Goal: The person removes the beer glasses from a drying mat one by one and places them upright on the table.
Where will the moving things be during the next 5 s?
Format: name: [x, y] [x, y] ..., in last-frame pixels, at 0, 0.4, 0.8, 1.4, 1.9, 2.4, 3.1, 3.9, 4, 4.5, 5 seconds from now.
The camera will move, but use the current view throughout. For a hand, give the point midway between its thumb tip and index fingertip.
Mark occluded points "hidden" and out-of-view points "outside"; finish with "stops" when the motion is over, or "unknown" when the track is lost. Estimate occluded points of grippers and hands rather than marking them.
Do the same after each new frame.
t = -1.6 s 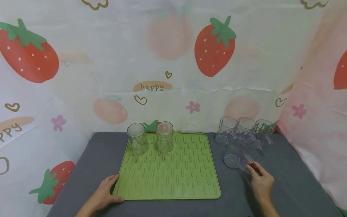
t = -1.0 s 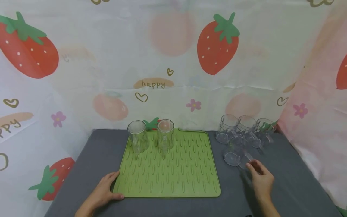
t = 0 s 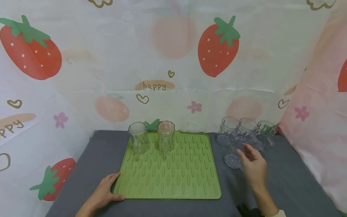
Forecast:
right hand: [234, 144] [210, 140] [192, 140] [172, 141] [163, 142] [161, 142] [164, 142] [173, 140] [174, 139] [176, 139] [177, 136]

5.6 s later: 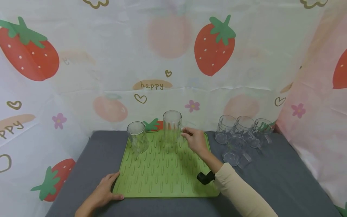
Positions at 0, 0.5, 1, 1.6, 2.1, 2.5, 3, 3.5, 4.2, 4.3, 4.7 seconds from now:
clear beer glass with handle: [172, 128] [173, 125] [176, 126] [180, 130] [182, 136] [183, 141] stops
right hand: [179, 130] [181, 127] [184, 129] [190, 134] [193, 140] [194, 145] [194, 148] stops

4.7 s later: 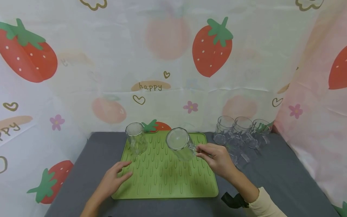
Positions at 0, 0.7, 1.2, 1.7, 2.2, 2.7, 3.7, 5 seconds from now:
clear beer glass with handle: [181, 144] [177, 145] [175, 148] [172, 151] [171, 153] [171, 153] [169, 150] [167, 150]
left hand: [134, 162] [145, 152] [156, 142] [164, 142] [166, 143] [166, 143] [163, 141] [162, 147]
right hand: [193, 150] [190, 150] [186, 153] [184, 157] [184, 159] [183, 159] [183, 157] [189, 147]

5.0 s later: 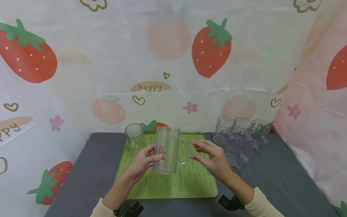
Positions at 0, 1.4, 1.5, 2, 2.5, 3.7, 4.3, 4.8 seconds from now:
clear beer glass with handle: [167, 150] [171, 154] [171, 154] [172, 156] [171, 156] [176, 154] [183, 148] [191, 143]
left hand: [162, 147] [165, 152] [165, 152] [166, 153] [166, 154] [165, 155] [158, 157] [151, 160]
right hand: [188, 148] [187, 148] [187, 149] [189, 150] [188, 150] [193, 147] [200, 144] [207, 140]

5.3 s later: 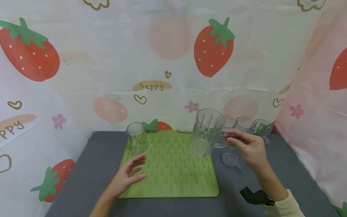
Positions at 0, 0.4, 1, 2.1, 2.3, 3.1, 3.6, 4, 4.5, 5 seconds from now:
clear beer glass with handle: [207, 133] [213, 130] [229, 125] [244, 127] [248, 127] [261, 128] [268, 129] [268, 131] [266, 138] [260, 145]
left hand: [146, 160] [142, 161] [135, 165] [126, 170] [125, 173] [124, 179] stops
right hand: [222, 134] [229, 132] [242, 131] [255, 134] [258, 134] [270, 136] [275, 138] [276, 140] [273, 146] [265, 150]

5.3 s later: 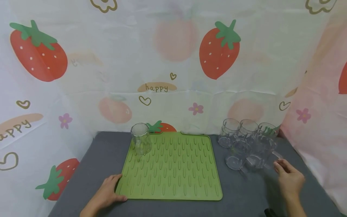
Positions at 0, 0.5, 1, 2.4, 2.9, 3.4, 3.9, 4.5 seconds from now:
clear beer glass with handle: [261, 151] [257, 155] stops
right hand: [266, 156] [262, 161] [258, 164] [270, 154] [248, 142] [207, 136] [175, 136] [151, 141]

